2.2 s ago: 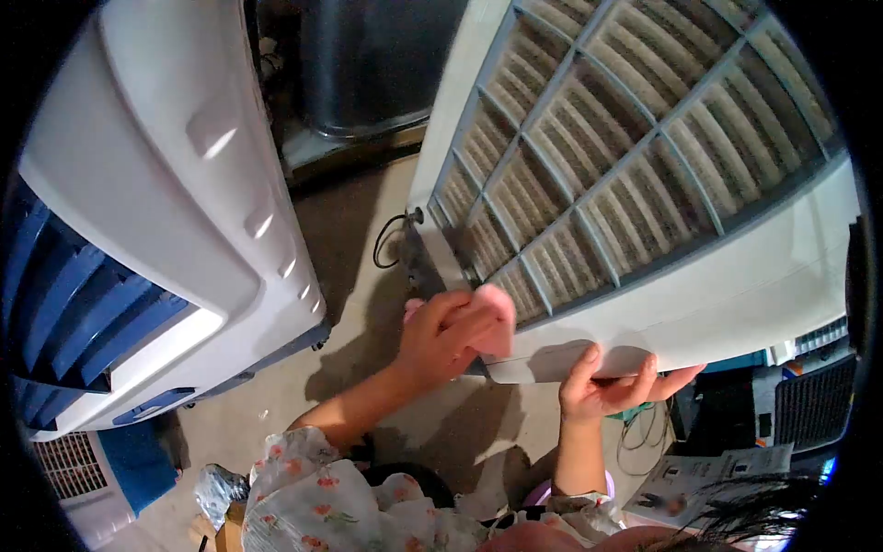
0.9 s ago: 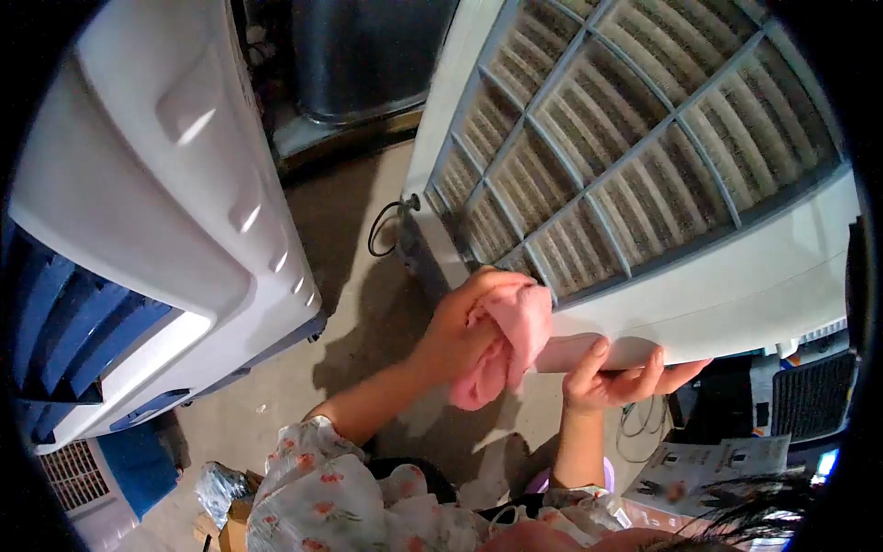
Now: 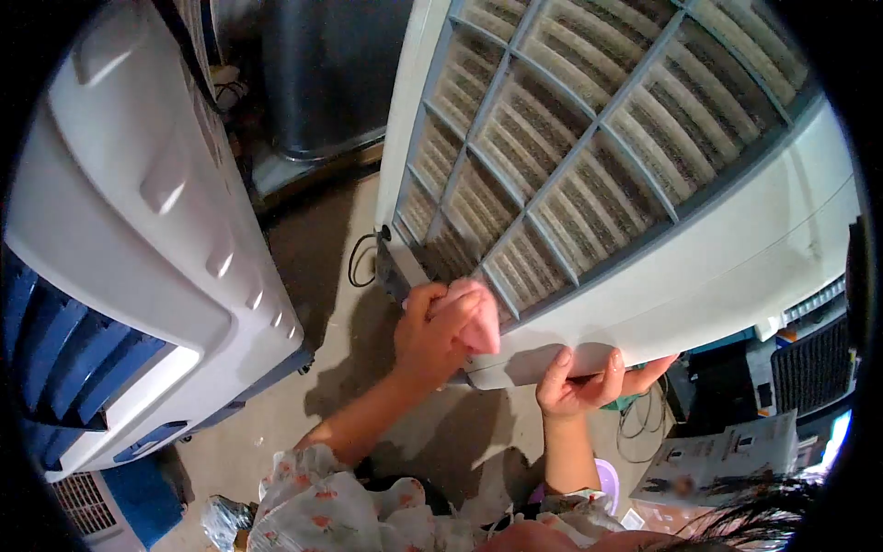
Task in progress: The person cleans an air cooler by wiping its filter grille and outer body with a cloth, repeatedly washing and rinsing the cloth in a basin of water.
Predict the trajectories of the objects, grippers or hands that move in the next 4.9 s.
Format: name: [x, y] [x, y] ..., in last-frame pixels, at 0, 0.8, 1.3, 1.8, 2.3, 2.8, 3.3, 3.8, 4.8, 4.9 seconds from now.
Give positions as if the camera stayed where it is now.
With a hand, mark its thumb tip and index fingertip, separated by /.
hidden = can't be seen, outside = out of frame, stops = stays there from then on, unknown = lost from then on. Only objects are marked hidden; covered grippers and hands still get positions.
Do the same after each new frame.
pink cloth: [473, 315] [410, 306] [446, 260] [440, 281] [464, 346] [446, 312] [431, 349] [393, 244] [413, 234] [407, 235]
left hand: [458, 325]/[474, 296] [395, 283]/[388, 242] [445, 277]/[442, 231] [428, 302]/[441, 265] [453, 357]/[453, 335] [456, 337]/[456, 314] [393, 322]/[424, 314] [393, 230]/[379, 213] [405, 250]/[416, 215] [400, 251]/[412, 217]
right hand: [566, 349]/[603, 357] [578, 346]/[620, 351] [573, 347]/[616, 353] [572, 346]/[617, 351] [573, 347]/[623, 351] unknown

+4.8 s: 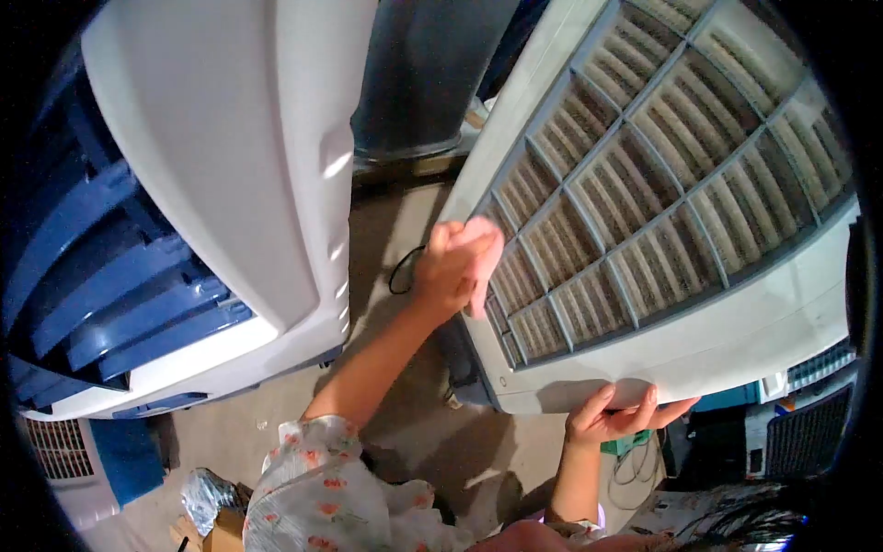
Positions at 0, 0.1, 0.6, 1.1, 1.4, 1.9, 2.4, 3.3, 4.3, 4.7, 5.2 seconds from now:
pink cloth: [483, 255] [477, 255] [495, 232] [525, 196] [526, 190] [481, 239] [521, 224] [560, 166] [588, 233] [510, 323] [486, 409]
left hand: [470, 269]/[491, 238] [466, 269]/[486, 239] [486, 253]/[495, 217] [509, 221]/[534, 180] [512, 216]/[539, 173] [476, 199]/[471, 164] [508, 222]/[532, 179] [545, 168]/[577, 126] [602, 186]/[603, 140] [512, 275]/[525, 245] [482, 418]/[477, 329]
right hand: [618, 384]/[659, 388] [620, 383]/[659, 388] [616, 384]/[657, 390] [621, 389]/[658, 388] [614, 384]/[653, 388] [617, 391]/[651, 389] [609, 390]/[646, 390] [610, 386]/[643, 384] [604, 386]/[633, 382] [597, 397]/[633, 392] [533, 383]/[526, 355]

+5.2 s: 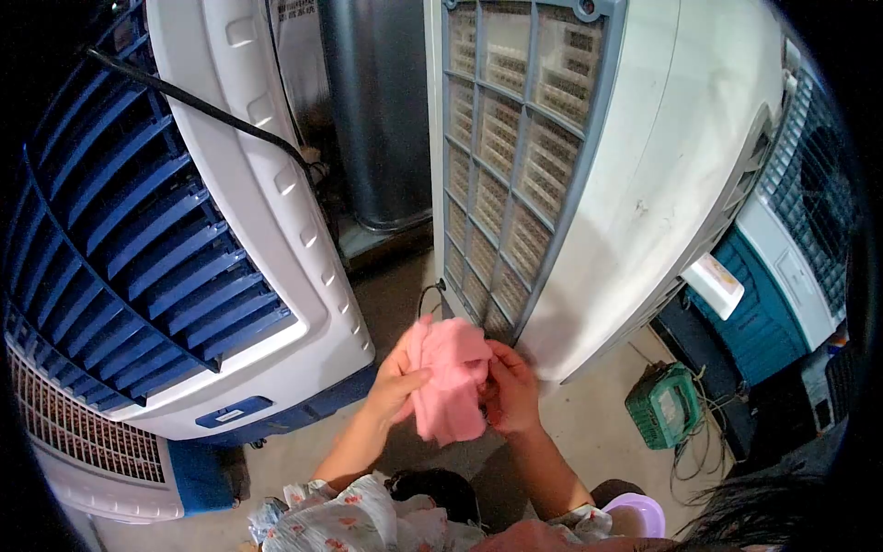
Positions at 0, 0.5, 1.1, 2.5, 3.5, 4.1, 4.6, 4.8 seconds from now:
pink cloth: [450, 378] [439, 388] [469, 316] [483, 254] [519, 102] [442, 56] [443, 312] [455, 303]
left hand: [431, 374]/[432, 322] [410, 364]/[428, 354] [473, 299]/[465, 257] [481, 207]/[468, 176] [515, 106]/[535, 33] [437, 26]/outside [438, 289]/[441, 273] [451, 287]/[445, 276]
right hand: [489, 358]/[484, 340] [476, 363]/[458, 352] [534, 382]/[534, 362] [583, 356]/[609, 331] stops

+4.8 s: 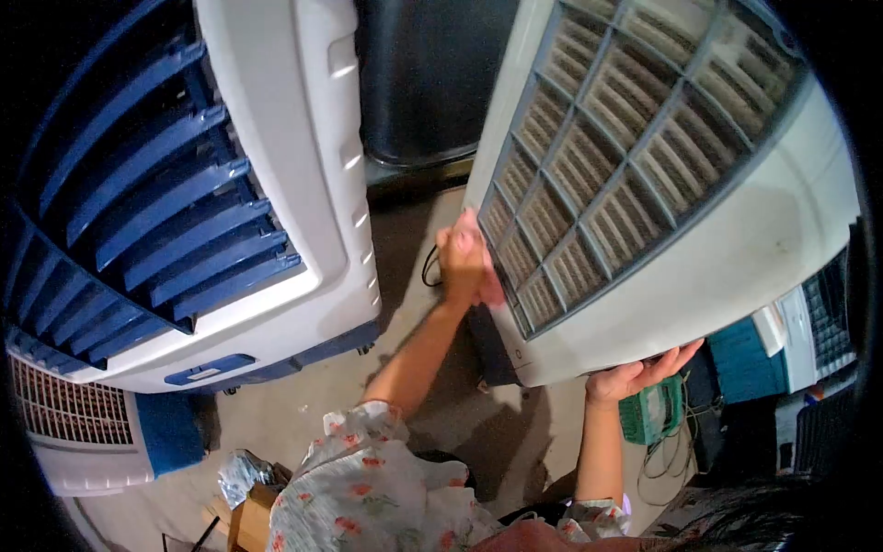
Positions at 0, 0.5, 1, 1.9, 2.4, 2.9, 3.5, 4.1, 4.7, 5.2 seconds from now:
pink cloth: [480, 262] [480, 279] [465, 286] [472, 312] [471, 335] [471, 354] [464, 316] [463, 323] [454, 300] [458, 290]
left hand: [479, 244]/[473, 229] [476, 272]/[471, 241] [461, 256]/[452, 253] [465, 287]/[462, 283] [469, 318]/[463, 302] [469, 327]/[464, 319] [460, 302]/[458, 291] [458, 301]/[458, 304] [443, 274]/[444, 279] [452, 261]/[443, 262]
right hand: [641, 366]/[680, 345] [640, 362]/[684, 347] [644, 365]/[686, 351] [644, 368]/[683, 358] [644, 371]/[683, 364] [640, 363]/[682, 355] [646, 373]/[680, 362] [637, 367]/[677, 359] [643, 377]/[681, 371] [648, 368]/[686, 360]

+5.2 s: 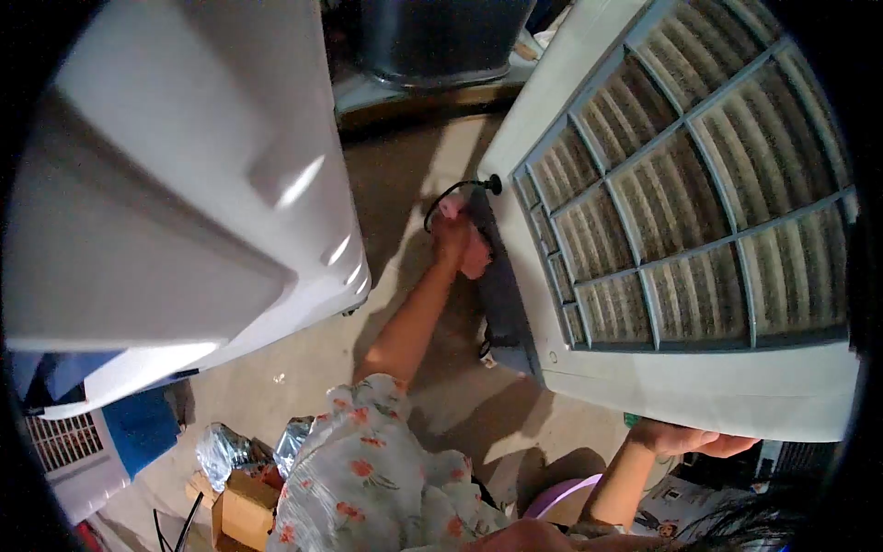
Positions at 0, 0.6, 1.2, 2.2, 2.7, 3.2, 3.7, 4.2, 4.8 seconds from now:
pink cloth: [469, 244] [516, 392] [472, 285] [478, 357] [487, 372] [470, 360] [472, 349] [465, 304] [477, 362]
left hand: [465, 208]/[452, 206] [525, 383]/[527, 357] [461, 254]/[456, 253] [487, 361]/[495, 340] [493, 364]/[502, 346] [487, 332]/[482, 321] [496, 333]/[499, 334] [463, 278]/[462, 274] [495, 362]/[502, 341]
right hand: [721, 433]/[757, 428] [714, 430]/[742, 400] [716, 437]/[743, 408] [707, 436]/[734, 402] [714, 437]/[743, 391] [715, 429]/[744, 397] [716, 428]/[730, 390] stops

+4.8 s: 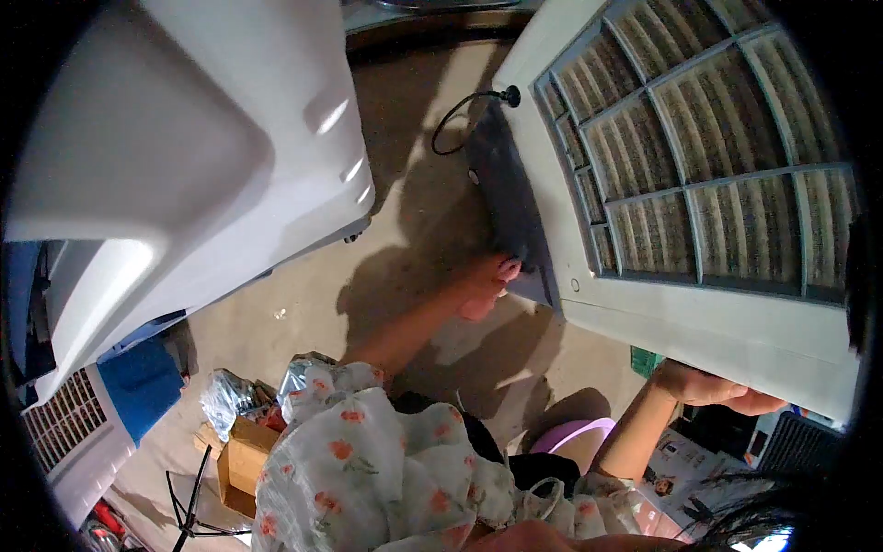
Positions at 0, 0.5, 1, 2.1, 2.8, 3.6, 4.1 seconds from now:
pink cloth: [487, 290] [478, 321] [492, 356] [496, 314] [488, 326] [477, 326] [472, 313]
left hand: [507, 290]/[514, 268] [493, 297]/[497, 282] [507, 337]/[505, 326] [502, 291]/[500, 283] [493, 315]/[489, 306] [492, 306]/[491, 298] [494, 295]/[491, 292]
right hand: [741, 391]/[755, 351] [744, 387]/[764, 343] [710, 353]/[752, 365] [512, 302]/[510, 300] [516, 307]/[506, 309] [509, 309]/[499, 307] [486, 298]/[473, 296]

